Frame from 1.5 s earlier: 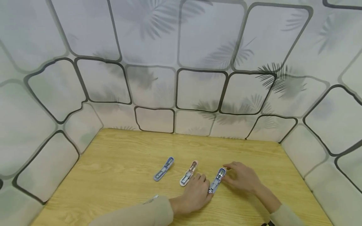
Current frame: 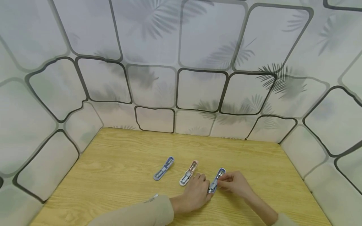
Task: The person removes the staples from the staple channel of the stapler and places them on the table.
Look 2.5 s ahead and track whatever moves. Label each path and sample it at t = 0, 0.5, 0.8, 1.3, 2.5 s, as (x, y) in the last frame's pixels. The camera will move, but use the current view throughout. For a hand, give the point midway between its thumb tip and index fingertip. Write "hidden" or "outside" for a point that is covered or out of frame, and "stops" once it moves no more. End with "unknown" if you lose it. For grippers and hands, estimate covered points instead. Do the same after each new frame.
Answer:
small silver staples: hidden hidden hidden (212, 187) (225, 188)
right hand: (217, 182) (214, 185) (213, 185) (213, 188) (225, 187)

